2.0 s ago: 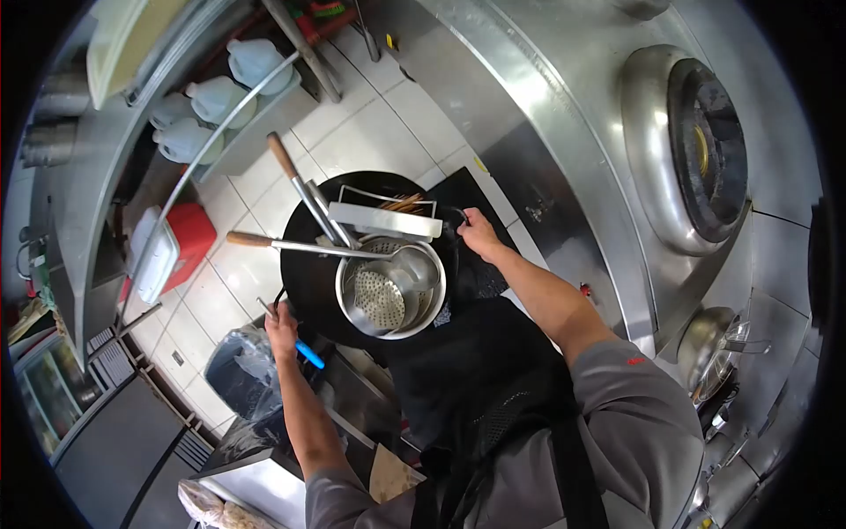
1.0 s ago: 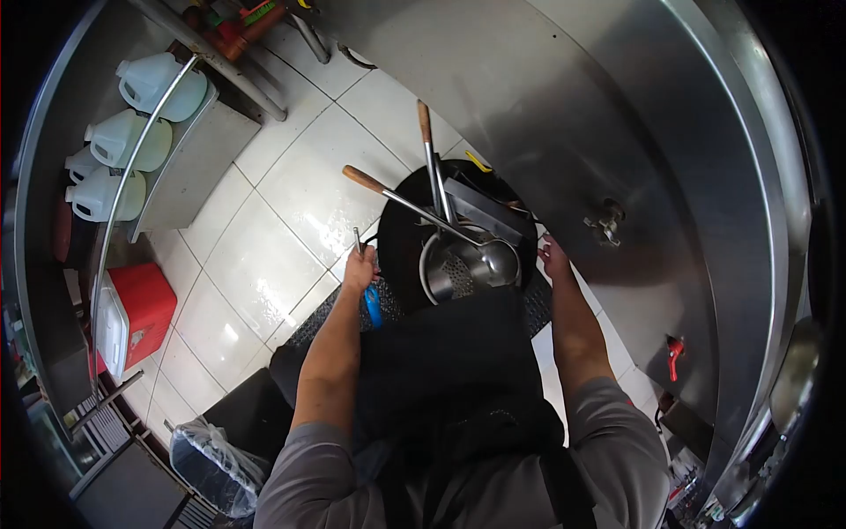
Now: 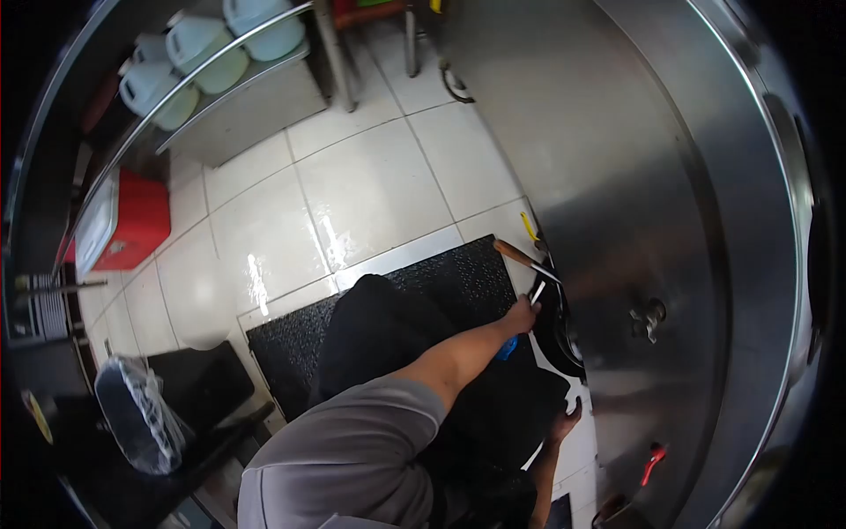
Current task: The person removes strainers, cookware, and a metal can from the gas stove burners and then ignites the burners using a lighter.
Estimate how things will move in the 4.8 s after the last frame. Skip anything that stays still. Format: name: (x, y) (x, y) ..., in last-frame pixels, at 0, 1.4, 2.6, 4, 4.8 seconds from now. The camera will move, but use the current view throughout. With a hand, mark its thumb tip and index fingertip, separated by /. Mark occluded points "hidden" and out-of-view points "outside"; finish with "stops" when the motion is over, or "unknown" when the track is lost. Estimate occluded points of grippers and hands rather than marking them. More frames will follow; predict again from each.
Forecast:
black wok loaded with pot, strainers and ladles: (559, 324) hidden (586, 375) stops

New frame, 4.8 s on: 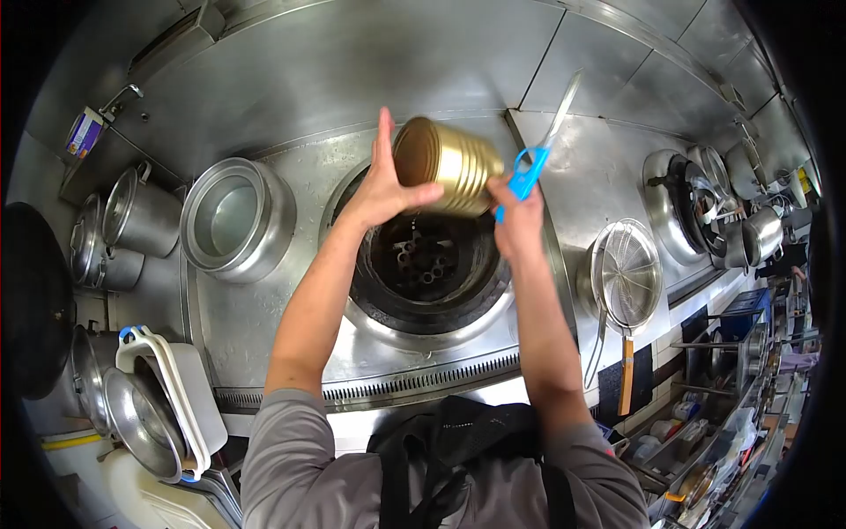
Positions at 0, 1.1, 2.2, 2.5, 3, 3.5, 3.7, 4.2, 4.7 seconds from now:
blue long-neck lighter: (529, 169) (533, 126) (570, 309) (537, 339) (541, 349) (537, 342) (524, 322) (461, 260) (457, 259)
gold metal can: (449, 167) (499, 141) stops
left hand: (443, 193)/(381, 113) (285, 373)/(271, 364) (402, 429)/(399, 424) (390, 401)/(396, 402) (385, 380)/(390, 377) (417, 411)/(422, 403) (422, 409)/(425, 402) stops
right hand: (494, 182)/(505, 182) (523, 136)/(530, 134) (548, 321)/(552, 315) (524, 344)/(537, 335) (526, 350)/(538, 339) (524, 347)/(530, 344) (523, 338)/(520, 325) (466, 265)/(470, 251) (462, 264)/(466, 250)

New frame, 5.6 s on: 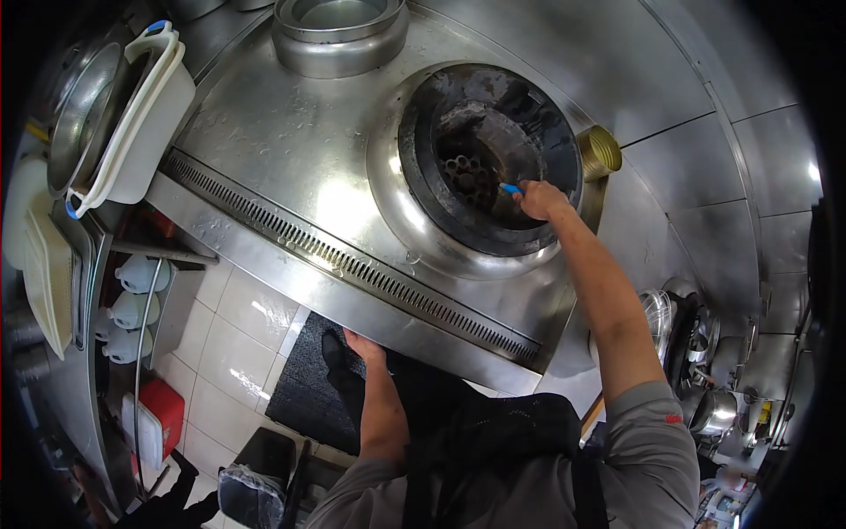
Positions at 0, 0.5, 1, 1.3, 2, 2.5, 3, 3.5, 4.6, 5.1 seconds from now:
blue long-neck lighter: (510, 189) (508, 187) (508, 187) (515, 193) (512, 197) hidden hidden hidden (526, 189) (569, 141)
left hand: (354, 319)/(354, 312) (355, 319)/(353, 312) (349, 322)/(346, 315) (355, 330)/(350, 323) (357, 330)/(346, 324) (359, 330)/(348, 323) (360, 326)/(349, 322) (362, 328)/(358, 323) (357, 324)/(346, 315) (292, 359)/(280, 358)
right hand: (517, 195)/(523, 191) (515, 191)/(521, 187) (515, 192)/(523, 189) (519, 201)/(524, 189) (484, 182)/(485, 175) (450, 181)/(455, 175) (439, 181)/(446, 176) (461, 171)/(467, 168) (533, 195)/(541, 188) (580, 153)/(582, 140)

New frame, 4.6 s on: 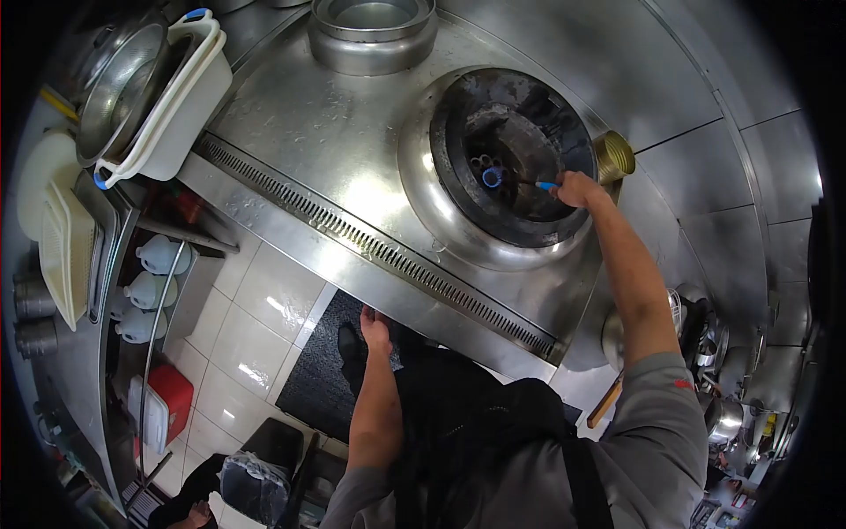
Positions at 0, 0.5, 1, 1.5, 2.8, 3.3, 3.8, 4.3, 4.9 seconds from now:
blue long-neck lighter: (546, 185) (585, 140) (736, 500) outside outside outside outside (541, 528) (625, 486)
left hand: (379, 311)/(368, 303) (313, 342)/(300, 342) (277, 377)/(272, 370) (415, 392)/(417, 382) unknown
right hand: (552, 191)/(560, 185) (596, 151)/(598, 140) (725, 507)/(740, 493) outside outside outside outside (533, 523)/(536, 521) (613, 475)/(603, 477)

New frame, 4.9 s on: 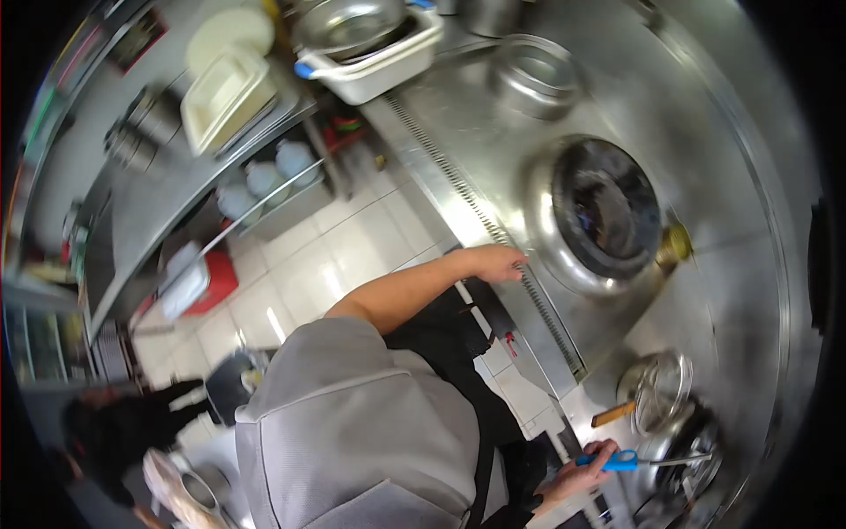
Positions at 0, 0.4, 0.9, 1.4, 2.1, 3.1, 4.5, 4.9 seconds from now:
blue long-neck lighter: (619, 460) (560, 309) (413, 168) (343, 159) (342, 180) (340, 178) (358, 208) (342, 204)
plastic jug of yellowish liquid: (267, 183) (267, 183) (267, 183) hidden hidden (235, 231) (240, 250) (235, 243)
left hand: (515, 281)/(521, 263) (355, 254)/(353, 243) (268, 203)/(267, 203) (261, 176)/(252, 174) (259, 174)/(254, 172) (234, 234)/(236, 237) (241, 252)/(238, 255) (276, 167)/(270, 164)
right hand: (612, 442)/(601, 445) (541, 304)/(540, 305) (397, 174)/(399, 177) (340, 165)/(347, 161) (339, 189)/(344, 187) (338, 189)/(344, 189) (355, 215)/(360, 215) (338, 207)/(342, 205)

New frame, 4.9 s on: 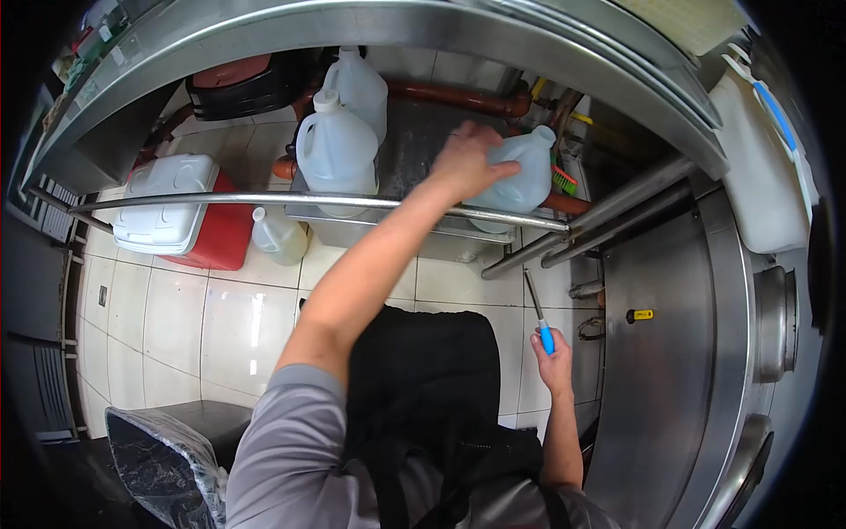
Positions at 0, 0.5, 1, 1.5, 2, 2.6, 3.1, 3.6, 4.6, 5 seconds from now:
blue long-neck lighter: (545, 336) (566, 343) (555, 311) (549, 317) (566, 346) hidden hidden hidden (703, 440) (688, 308)
plastic jug of pale blue liquid: (510, 179) (450, 125) (248, 260) (267, 251) stops
white tubs stacked with steel colanders: (764, 156) (764, 156) (764, 156) (764, 156) (764, 156) (764, 156) (759, 161) (774, 261) (516, 437) (479, 312)
left hand: (508, 166)/(491, 145) (397, 95)/(402, 97) (209, 259)/(214, 252) (267, 277)/(259, 282) (263, 262)/(242, 262) unknown
right hand: (536, 337)/(541, 334) (554, 341)/(558, 337) (541, 312)/(546, 306) (538, 316)/(546, 315) (549, 346)/(559, 331) unknown

